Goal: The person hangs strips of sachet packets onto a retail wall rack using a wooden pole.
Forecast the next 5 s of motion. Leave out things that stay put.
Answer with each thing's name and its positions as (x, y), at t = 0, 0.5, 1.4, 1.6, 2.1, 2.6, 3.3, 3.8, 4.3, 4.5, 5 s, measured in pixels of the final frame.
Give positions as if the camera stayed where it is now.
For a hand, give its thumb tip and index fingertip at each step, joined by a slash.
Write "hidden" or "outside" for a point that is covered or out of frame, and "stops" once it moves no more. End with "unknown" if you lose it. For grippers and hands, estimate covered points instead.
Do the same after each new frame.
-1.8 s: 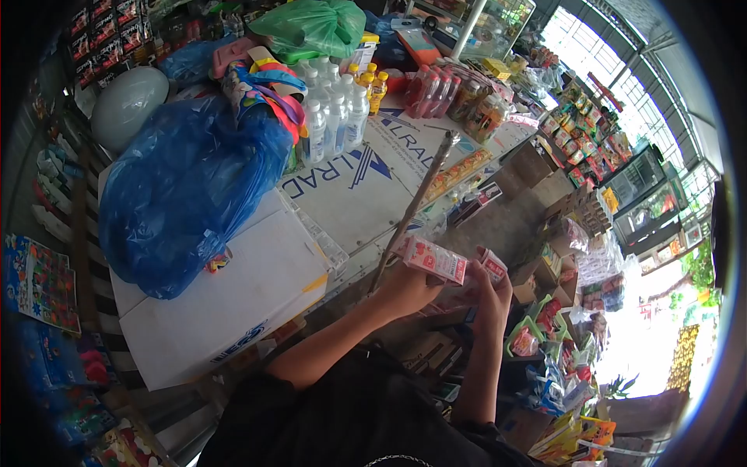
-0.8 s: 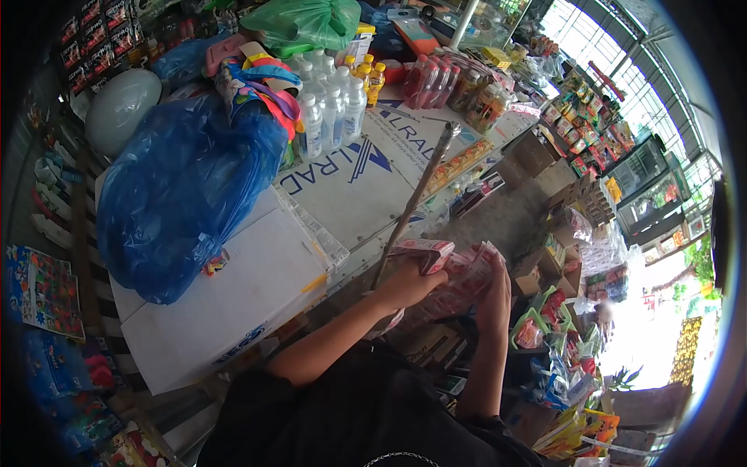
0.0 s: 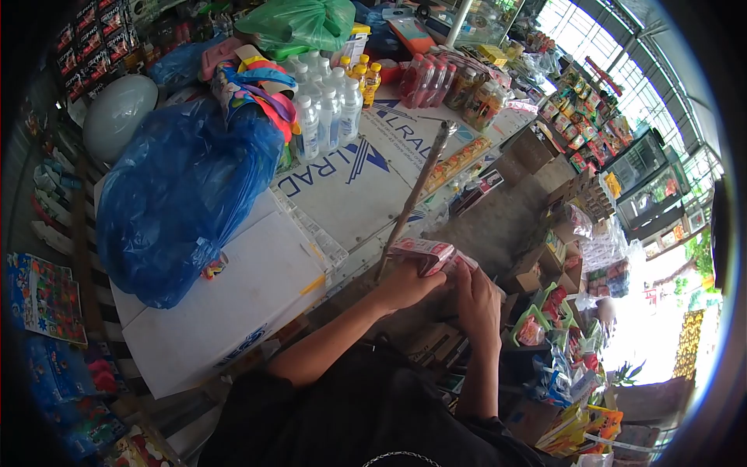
bunch of pink and white sachet strips: (444, 257) (447, 267) (460, 280) (461, 285) (463, 271) (474, 272) (487, 279) (491, 279) (497, 283) (500, 294) (495, 281)
left hand: (442, 278)/(445, 268) (447, 289)/(451, 262) (456, 297)/(456, 280) (459, 294)/(458, 288) (468, 297)/(463, 285) (465, 298)/(469, 269) (466, 271)/(467, 250) (458, 264)/(460, 258) (513, 238)/(507, 235) (503, 234)/(500, 231) (477, 261)/(473, 262)
right hand: (466, 266)/(465, 268) (483, 263)/(469, 282) (489, 269)/(474, 277) (492, 270)/(473, 275) (499, 269)/(474, 261) (478, 286)/(485, 254) (483, 295)/(498, 265) (482, 288)/(510, 264) (486, 282)/(508, 264) (522, 275)/(518, 259) (532, 260)/(499, 247)

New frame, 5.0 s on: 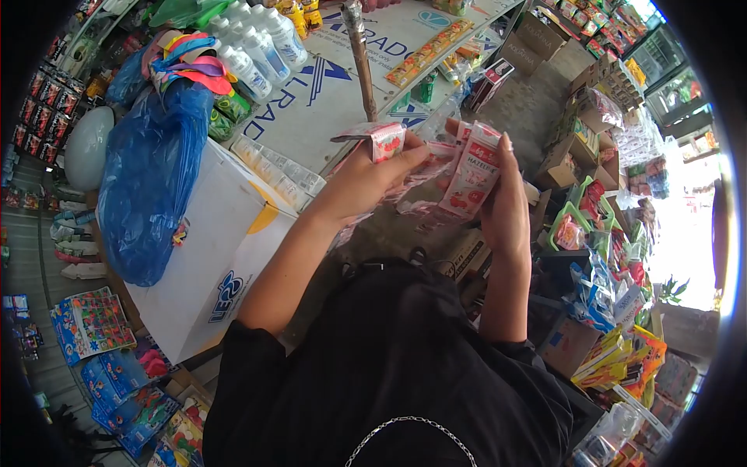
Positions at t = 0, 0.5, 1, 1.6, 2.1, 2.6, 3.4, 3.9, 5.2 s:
bunch of pink and white sachet strips: (458, 175) (427, 177) (433, 183) (421, 190) (407, 179) (434, 179) (421, 177) (431, 180) (423, 207)
left hand: (423, 152)/(420, 154) (438, 155)/(429, 161) (429, 163)/(424, 175) (421, 180)/(423, 189) (415, 175)/(415, 184) (432, 164)/(430, 177) (427, 170)/(425, 177) (435, 171)/(433, 175) (424, 196)/(431, 183)
right hand: (507, 137)/(457, 127) (454, 174)/(448, 169) (458, 173)/(466, 204) (455, 173)/(457, 202) (453, 166)/(442, 180) (471, 169)/(460, 176) (451, 174)/(449, 176) (461, 179)/(441, 175) (455, 173)/(435, 177)

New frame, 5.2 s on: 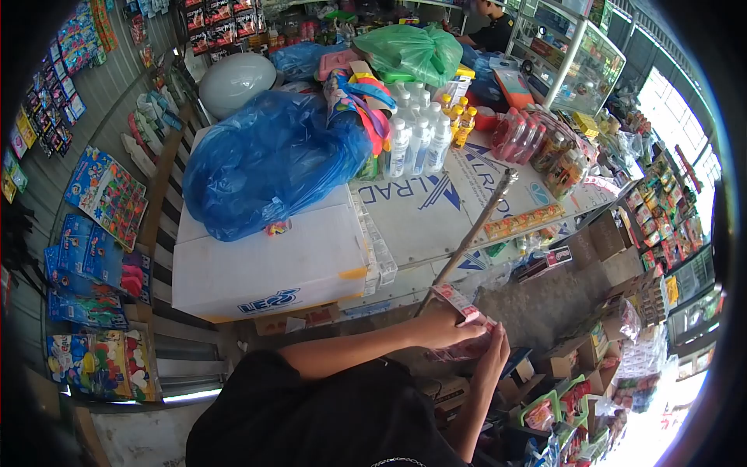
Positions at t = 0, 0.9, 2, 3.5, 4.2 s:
bunch of pink and white sachet strips: (469, 336) (509, 343) (506, 339) (484, 332) (487, 334)
left hand: (481, 329)/(485, 324) (515, 270)/(520, 265) (494, 323)/(499, 312) (470, 342)/(468, 315) (463, 348)/(465, 326)
right hand: (502, 325)/(486, 321) (539, 331)/(523, 323) (535, 328)/(530, 320) unknown

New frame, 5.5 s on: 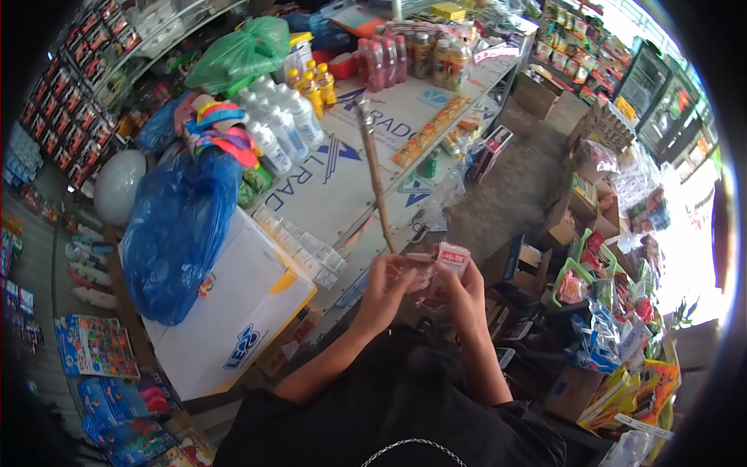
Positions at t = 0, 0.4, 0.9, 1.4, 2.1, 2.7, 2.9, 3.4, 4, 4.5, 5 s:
bunch of pink and white sachet strips: (441, 266) (439, 272) (423, 287) (400, 304) (343, 302) (303, 311) (301, 302) (328, 293) (373, 277) (389, 291) (372, 311)
left hand: (406, 270)/(404, 260) (410, 275)/(406, 259) (400, 274)/(413, 271) (385, 291)/(392, 290) (330, 299)/(345, 301) (290, 310)/(300, 312) (296, 309)/(304, 313) (316, 290)/(320, 293) (356, 268)/(358, 272) (372, 283)/(380, 280) (357, 304)/(371, 296)
right hand: (442, 263)/(441, 253) (440, 266)/(441, 254) (429, 279)/(426, 271) (405, 299)/(404, 288) (339, 322)/(344, 303) (308, 328)/(314, 317) (308, 329)/(309, 311) (334, 307)/(345, 296) (381, 283)/(383, 273) (392, 285)/(390, 286) (372, 304)/(372, 298)

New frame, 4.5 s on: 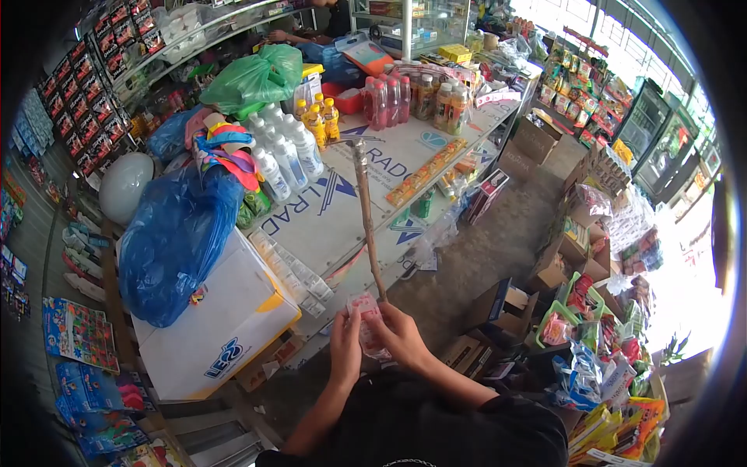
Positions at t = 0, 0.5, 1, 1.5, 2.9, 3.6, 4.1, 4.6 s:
bunch of pink and white sachet strips: (368, 321) (351, 339) (337, 348) (374, 293) (402, 211) (379, 244) (375, 243) (369, 257)
long pink and white sachet strip: hidden hidden hidden hidden (458, 42) (401, 81) (403, 85) (450, 110)
loose pink and white sachet strips: hidden hidden hidden hidden (427, 31) (378, 94) (380, 152) (380, 152)
left hand: (353, 313)/(361, 311) (338, 330)/(351, 325) (326, 327)/(346, 326) (372, 280)/(386, 290) (404, 211)/(412, 222) (387, 242)/(396, 256) (382, 238)/(391, 249) (369, 243)/(382, 256)
right hand: (370, 316)/(370, 317) (351, 332)/(352, 327) (342, 346)/(348, 338) (404, 196)/(405, 194) (446, 13)/(449, 3) (374, 63)/(380, 47) (372, 26)/(375, 28) (449, 53)/(447, 60)

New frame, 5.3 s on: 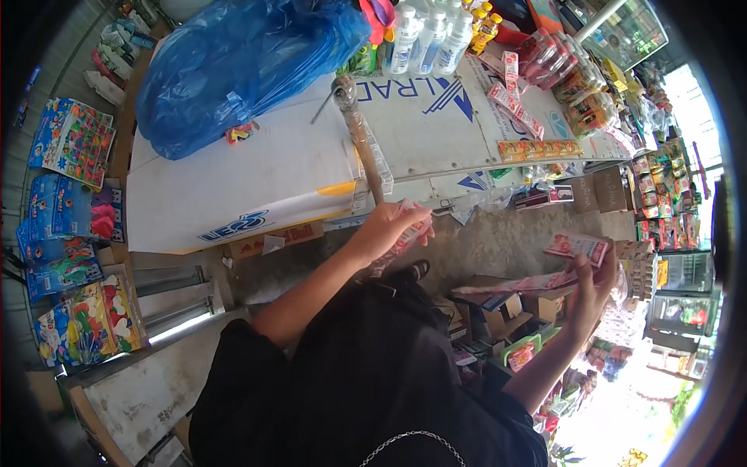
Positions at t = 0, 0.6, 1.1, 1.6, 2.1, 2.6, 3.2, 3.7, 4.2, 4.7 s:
bunch of pink and white sachet strips: (407, 228) (446, 245) (464, 255) (467, 256) (476, 268) (470, 275) (457, 258) (460, 261) (465, 269) (479, 279)
long pink and white sachet strip: (566, 266) (518, 242) (487, 278) (486, 275) (482, 305) (484, 323) (502, 312) (498, 303) (498, 296) (479, 285)
left hand: (426, 210)/(429, 227) (443, 211)/(466, 238) (480, 263)/(473, 272) (480, 264)/(474, 263) (486, 288)/(479, 282) (491, 266)/(484, 279) (475, 248)/(474, 260) (474, 241)/(478, 260) (476, 258)/(480, 269) (478, 246)/(486, 262)
right hand: (582, 251)/(592, 236) (519, 256)/(537, 238) (488, 295)/(503, 254) (496, 298)/(517, 267) (491, 306)/(490, 295) (488, 315)/(475, 313) (516, 309)/(510, 298) (524, 295)/(512, 297) (523, 289)/(511, 281) (497, 289)/(494, 269)

